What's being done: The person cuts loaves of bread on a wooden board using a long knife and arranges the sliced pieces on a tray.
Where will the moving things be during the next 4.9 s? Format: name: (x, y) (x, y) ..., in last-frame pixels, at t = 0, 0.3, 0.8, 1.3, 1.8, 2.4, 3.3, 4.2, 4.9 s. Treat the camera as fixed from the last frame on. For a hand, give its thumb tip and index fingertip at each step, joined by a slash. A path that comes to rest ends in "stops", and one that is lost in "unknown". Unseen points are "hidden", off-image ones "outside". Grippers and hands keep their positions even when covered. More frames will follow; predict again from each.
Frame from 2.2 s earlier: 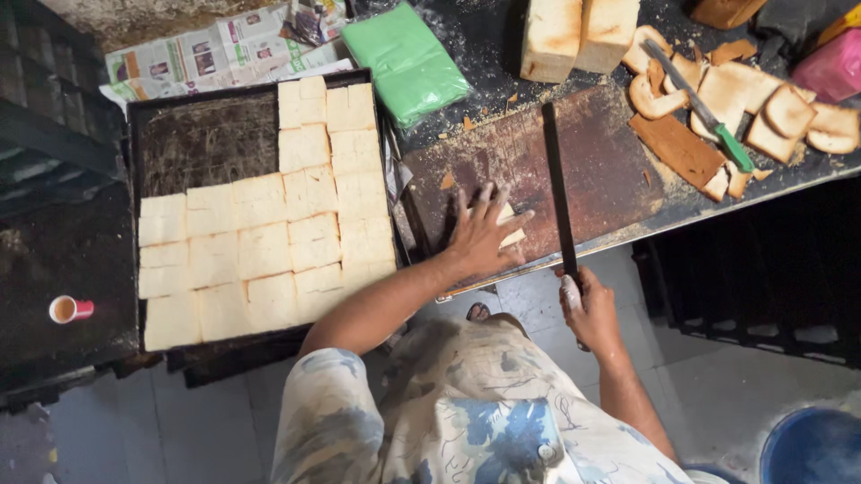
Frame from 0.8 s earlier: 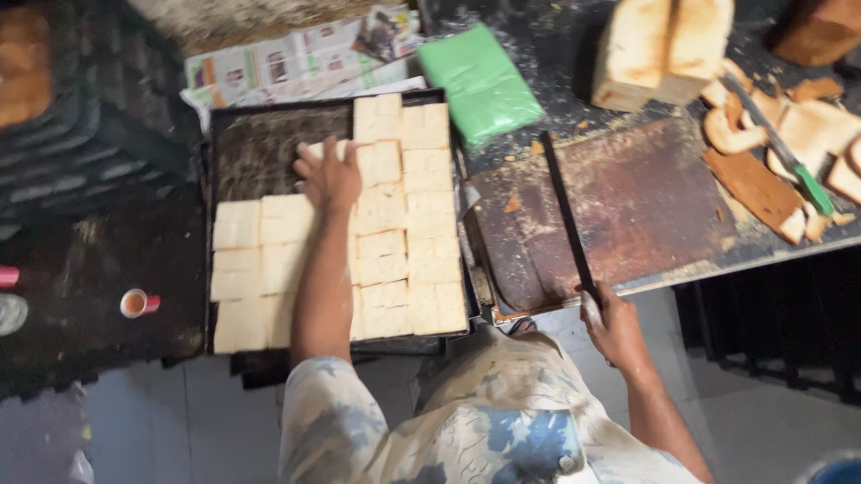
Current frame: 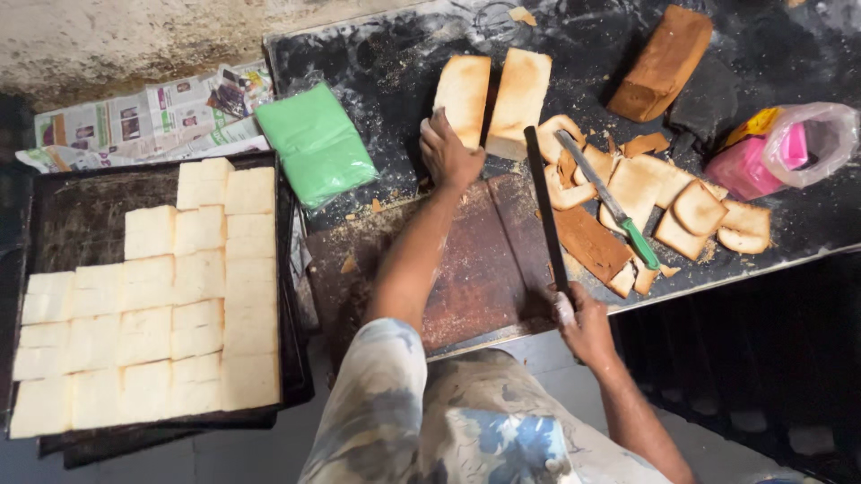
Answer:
long dark bread knife: (550, 229) (569, 230) (491, 238) (505, 256) (496, 242) (498, 240) (495, 244) (487, 282) (473, 242)
trimmed white bread loaf: (461, 102) (431, 108) (429, 261) (455, 248) (454, 246) (458, 244) stops
left hand: (484, 150)/(437, 103) (435, 148)/(391, 106) (407, 309)/(383, 248) (437, 292)/(408, 223) (479, 214)/(467, 194) (479, 217)/(467, 199) (478, 218)/(467, 202) (491, 219)/(480, 206) (455, 221)/(445, 201)
right hand: (558, 293)/(553, 289) (570, 295)/(564, 291) (512, 295)/(511, 287) (519, 313)/(519, 309) (519, 304)/(524, 300) (516, 304)/(520, 301) (509, 308)/(515, 305) (507, 345)/(511, 326) (492, 309)/(497, 302)

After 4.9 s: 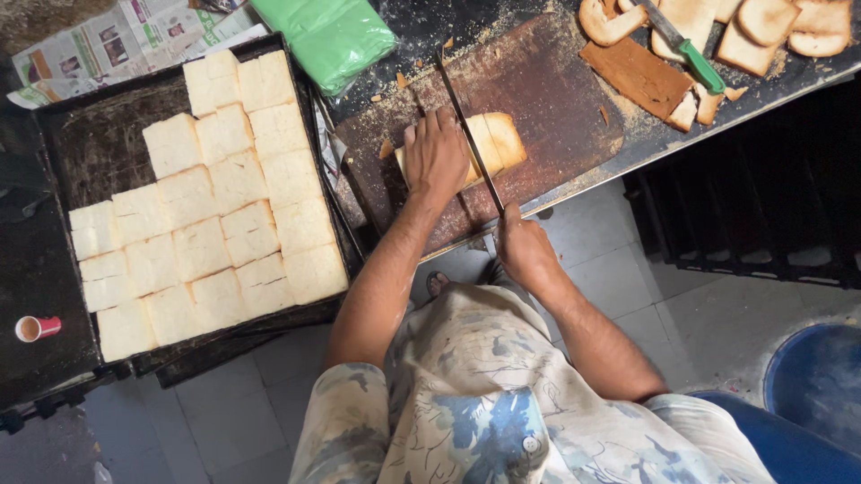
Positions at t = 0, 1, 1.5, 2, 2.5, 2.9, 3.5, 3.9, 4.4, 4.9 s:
long dark bread knife: (476, 155) (469, 149) (481, 192) (477, 150) (461, 150) (466, 159) (455, 162) (464, 175) (446, 152) (462, 186)
trimmed white bread loaf: (461, 152) (466, 150) (466, 147) (469, 145) (472, 148) (476, 146) (476, 147) (480, 144) stops
left hand: (455, 132)/(441, 109) (460, 123)/(450, 103) (474, 124)/(461, 110) (448, 128)/(436, 107) (444, 134)/(436, 120) (453, 132)/(441, 116) (465, 130)/(457, 117) (458, 123)/(452, 111) (428, 137)/(426, 134) (434, 133)/(429, 131)
right hand: (503, 227)/(509, 219) (497, 217)/(502, 199) (498, 242)/(502, 225) (504, 226)/(511, 220) (486, 225)/(495, 219) (493, 223)/(495, 227) (478, 222)/(483, 214) (487, 230)/(498, 221) (470, 226)/(479, 221) (487, 260)/(495, 249)

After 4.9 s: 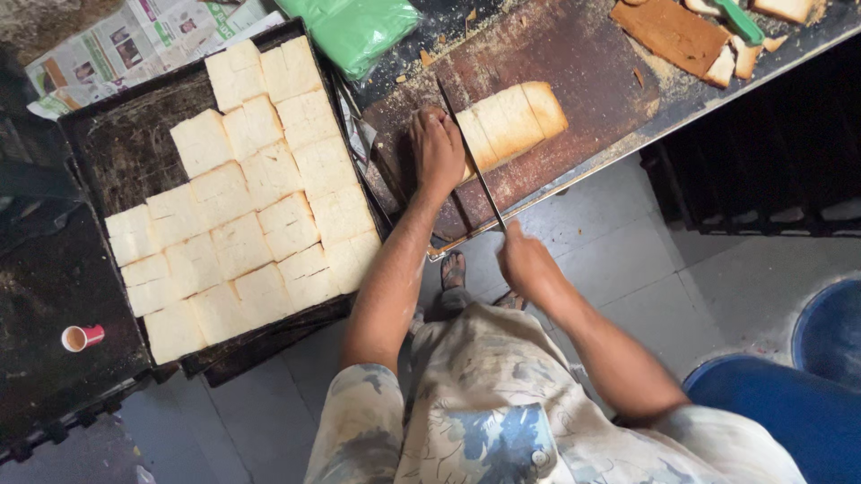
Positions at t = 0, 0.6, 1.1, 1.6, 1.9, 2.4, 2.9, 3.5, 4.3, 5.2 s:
long dark bread knife: (478, 172) (460, 156) (475, 153) (524, 143) (522, 149) (496, 176) (470, 156) (457, 159) (471, 185) (477, 199)
trimmed white bread loaf: (500, 129) (503, 130) (507, 129) (490, 142) (519, 135) stops
quartered bread slice: hidden hidden hidden hidden (447, 170) (447, 183) (459, 173) (462, 168) (464, 176) (467, 174)
left hand: (447, 119)/(442, 117) (463, 115)/(460, 108) (461, 113)/(442, 96) (480, 180)/(475, 115) (472, 199)/(408, 142) (468, 215)/(404, 168) (435, 161)/(422, 142) (439, 150)/(431, 140) (491, 144)/(475, 104) (489, 143)/(475, 112)
right hand: (507, 246)/(514, 234) (480, 213)/(487, 204) (497, 229)/(507, 221) (544, 229)/(554, 227) (553, 228)/(563, 225) (528, 242)/(533, 236) (510, 250)/(516, 232) (495, 232)/(500, 228) stops

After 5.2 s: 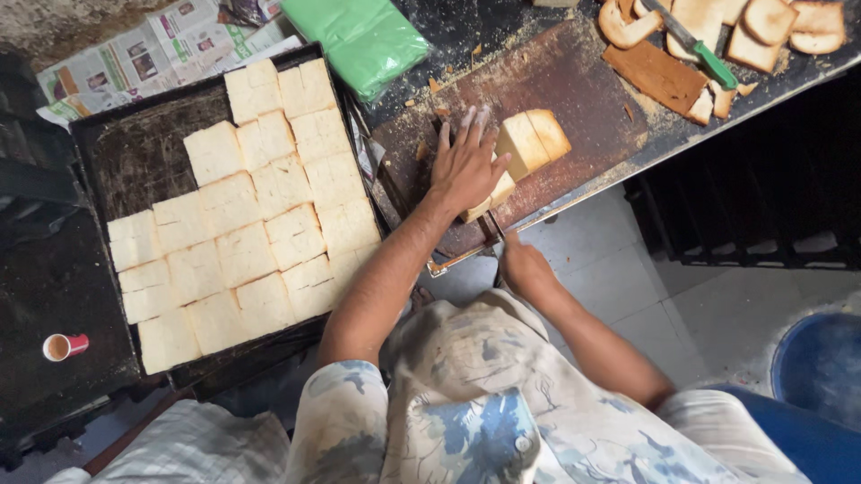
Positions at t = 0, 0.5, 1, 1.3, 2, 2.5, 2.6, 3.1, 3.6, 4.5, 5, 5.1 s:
long dark bread knife: (487, 212) (488, 210) (562, 160) (610, 193) (534, 195) (508, 186) (477, 184) (464, 190) (459, 184) (461, 193) (461, 194) (489, 218)
quartered bread slice: (482, 186) (479, 185) (474, 183) (481, 196) (469, 216) (474, 203) (473, 198) (470, 193) (470, 192) (472, 188) stops
left hand: (505, 156)/(491, 128) (511, 152)/(492, 106) (453, 215)/(455, 144) (465, 230)/(478, 164) (479, 248)/(429, 197) (487, 238)/(424, 205) (455, 203)/(428, 189) (445, 184)/(441, 179) (452, 184)/(449, 182) (503, 196)/(476, 162) stops
right hand: (507, 249)/(512, 246) (504, 250)/(510, 240) (565, 250)/(566, 247) (601, 273)/(597, 273) (566, 267)/(564, 264) (544, 253)/(551, 248) (532, 251)/(538, 246) (519, 252)/(527, 247) (505, 243)/(507, 237) (500, 236)/(499, 227) (503, 236)/(504, 230) (527, 268)/(531, 250)

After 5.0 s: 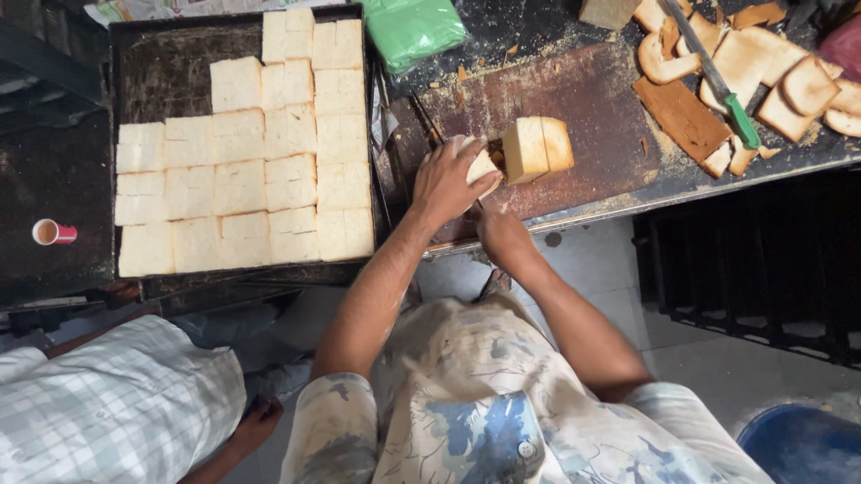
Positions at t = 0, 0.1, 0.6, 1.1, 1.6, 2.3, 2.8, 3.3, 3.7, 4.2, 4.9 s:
long dark bread knife: (459, 172) (480, 202) (485, 220) (478, 210) (498, 152) (533, 108) (477, 86) (455, 109) (455, 119) (519, 109) (512, 118)
quartered bread slice: (470, 164) (471, 158) (471, 162) (476, 165) (468, 177) (422, 118) outside (223, 9) (241, 17) (205, 27) (205, 27)
quartered bread slice: hidden hidden hidden hidden hidden (466, 170) (466, 170) (466, 170) (466, 170) (466, 170) (413, 108)
left hand: (497, 175)/(479, 138) (497, 174)/(480, 136) (499, 179)/(482, 140) (502, 177)/(483, 139) (488, 179)/(439, 106) (438, 114)/(431, 86) outside (255, 17)/outside (251, 9)/outside (470, 166)/(458, 106) (420, 101)/(413, 81)
right hand: (489, 222)/(492, 216) (505, 257)/(513, 242) (514, 277)/(522, 273) (499, 260)/(507, 247) (516, 241)/(528, 228) (539, 205)/(541, 214) (471, 168)/(475, 179) (458, 179)/(461, 180) (461, 183)/(463, 185) (515, 191)/(518, 202) (519, 205)/(518, 212)

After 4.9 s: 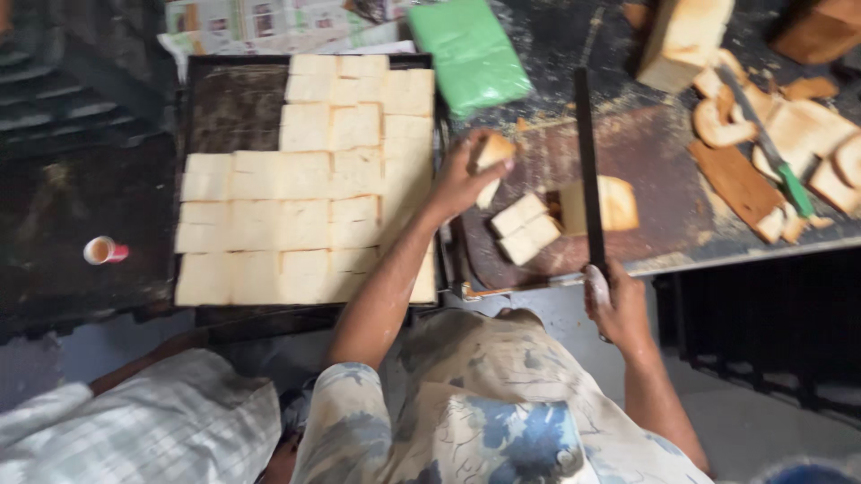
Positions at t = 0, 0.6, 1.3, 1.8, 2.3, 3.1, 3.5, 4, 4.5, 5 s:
long dark bread knife: (591, 188) (534, 183) (567, 179) (580, 198) (556, 181) (501, 193) (501, 206) (526, 210) (620, 222) (610, 244)
trimmed white bread loaf: (600, 206) (600, 206) (600, 206) (600, 206) (600, 206) (600, 206) (600, 206) (600, 206) (600, 206) (581, 214)
quartered bread slice: (490, 164) (265, 93) (257, 119) stops
quartered bread slice: (525, 227) (525, 227) (525, 227) (526, 215) (313, 98) (220, 118) (222, 122) (210, 113) (213, 123) (213, 123)
left hand: (507, 165)/(498, 143) (286, 88)/(263, 67) (419, 156)/(377, 108) (538, 238)/(539, 203) (326, 109)/(307, 75) (245, 111)/(221, 101) (250, 112)/(242, 88) (277, 104)/(237, 69) (577, 264)/(565, 170) (591, 244)/(592, 172)
right hand: (590, 270)/(586, 275) (529, 254)/(525, 258) (558, 257)/(551, 260) (584, 277)/(578, 281) (557, 257)/(552, 259) (504, 254)/(501, 259) (505, 269)/(504, 270) (525, 272)/(522, 288) (616, 285)/(616, 282) (619, 300)/(617, 299)

